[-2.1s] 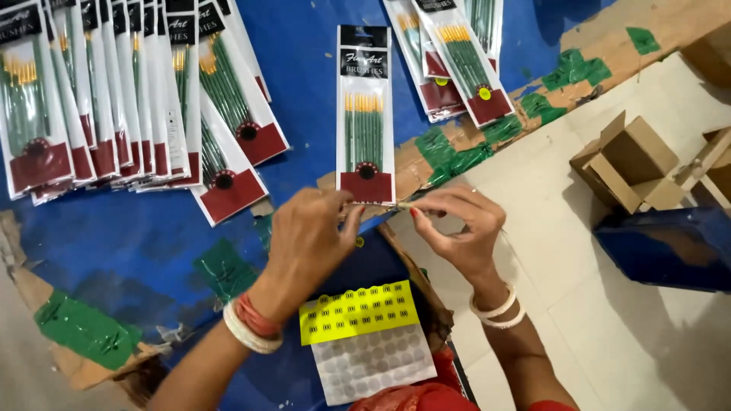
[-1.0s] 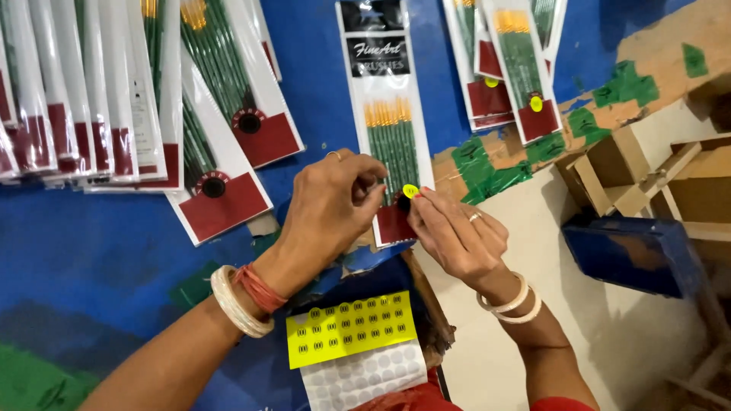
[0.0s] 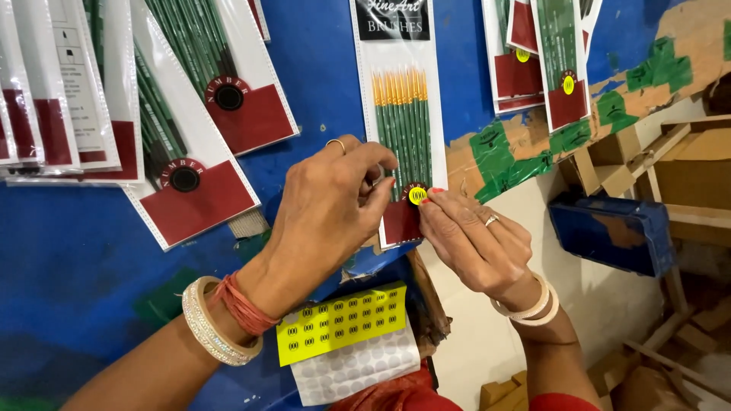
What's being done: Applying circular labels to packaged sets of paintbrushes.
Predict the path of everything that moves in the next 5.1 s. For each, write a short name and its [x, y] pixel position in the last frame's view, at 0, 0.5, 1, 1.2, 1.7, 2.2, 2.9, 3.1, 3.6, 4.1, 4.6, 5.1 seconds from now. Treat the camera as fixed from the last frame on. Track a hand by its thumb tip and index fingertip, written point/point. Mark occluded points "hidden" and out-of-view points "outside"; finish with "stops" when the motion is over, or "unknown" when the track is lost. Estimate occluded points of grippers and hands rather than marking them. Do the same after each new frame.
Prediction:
packet of green paintbrushes: [401, 103] [400, 103] [401, 103] [401, 103] [405, 102] [439, 112] [462, 73] stops
packet of green paintbrushes: [206, 46] [206, 46] [206, 46] [206, 46] [206, 46] [206, 46] [206, 46] [206, 46] [206, 46] [327, 124] [332, 121] [332, 121]
yellow and white sticker sheet: [348, 342] [348, 342] [348, 342] [348, 342] [348, 342] [348, 342] [344, 339] [350, 325] [357, 304] [367, 318] [365, 325] [362, 318]
round yellow sticker: [418, 195] [417, 196] [415, 196] [414, 196] [416, 198] [437, 206] [465, 81] stops
left hand: [389, 181]/[389, 164] [389, 183]/[390, 163] [389, 182]/[390, 161] [388, 183]/[390, 163] [411, 192]/[392, 165] [384, 135]/[383, 105] [283, 345]/[259, 327] [295, 326]/[259, 303] [298, 310]/[296, 311] [304, 352]/[301, 342] [317, 360]/[314, 350] [312, 351]/[314, 341]
right hand: [428, 208]/[429, 198] [428, 211]/[428, 200] [434, 210]/[422, 195] [442, 214]/[423, 195] [458, 214]/[428, 195] [404, 260]/[399, 217] [329, 339]/[321, 314] [315, 334]/[306, 299] [316, 235]/[320, 197] [388, 209]/[408, 184] [338, 382]/[332, 385] [326, 375]/[320, 383]

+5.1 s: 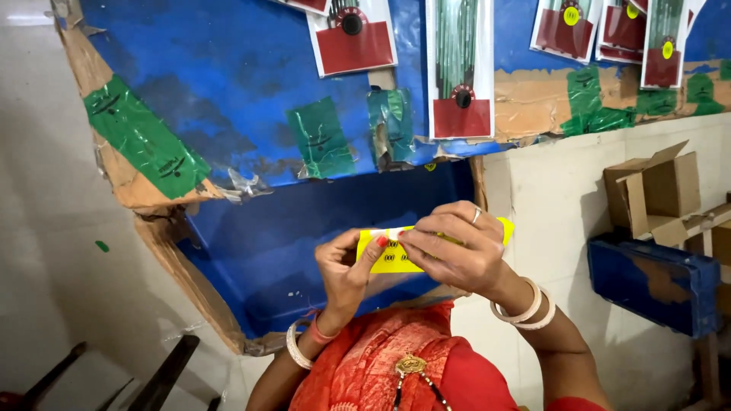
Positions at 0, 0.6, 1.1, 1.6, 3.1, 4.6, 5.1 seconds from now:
packet of green paintbrushes: outside outside outside outside outside outside [449, 39]
yellow and white sticker sheet: [411, 256] [421, 267] [407, 267] [408, 270] [404, 273] [400, 240] [399, 251]
round yellow sticker: [396, 234] [474, 120] [457, 131] [452, 134] [623, 1] stops
left hand: [382, 240]/[383, 237] [377, 237]/[380, 236] [361, 232]/[357, 225] [361, 236]/[345, 215] [360, 239]/[351, 227] [361, 211]/[363, 206] [360, 224]/[361, 222]
right hand: [405, 238]/[406, 231] [498, 104]/[495, 97] [482, 107]/[479, 104] [474, 109]/[472, 104] [478, 145]/[494, 95] outside [519, 151]/[526, 137]

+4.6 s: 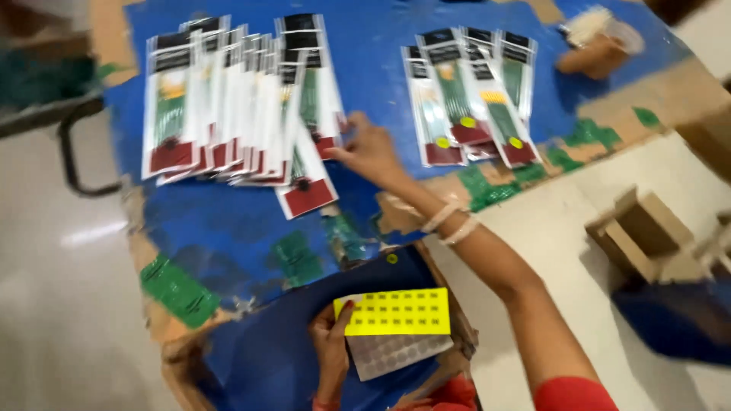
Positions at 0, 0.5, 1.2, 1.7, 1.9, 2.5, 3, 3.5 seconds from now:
packet of green paintbrushes: [315, 87] [370, 175] stops
round yellow sticker: hidden hidden hidden [380, 298] [394, 285] [404, 207] [400, 211] [397, 213]
left hand: [351, 307]/[353, 303] [350, 317]/[352, 316] [358, 312]/[355, 309] [365, 319]/[363, 316] [365, 319]/[363, 317] [362, 319]/[357, 314] [362, 320]/[340, 305] [361, 326]/[342, 310]
right hand: [332, 150]/[347, 133] [433, 229]/[431, 219] [383, 298]/[382, 292] [385, 297]/[385, 291] [399, 283]/[398, 277] [408, 201]/[404, 198] [406, 203]/[400, 201] [401, 205]/[398, 203]

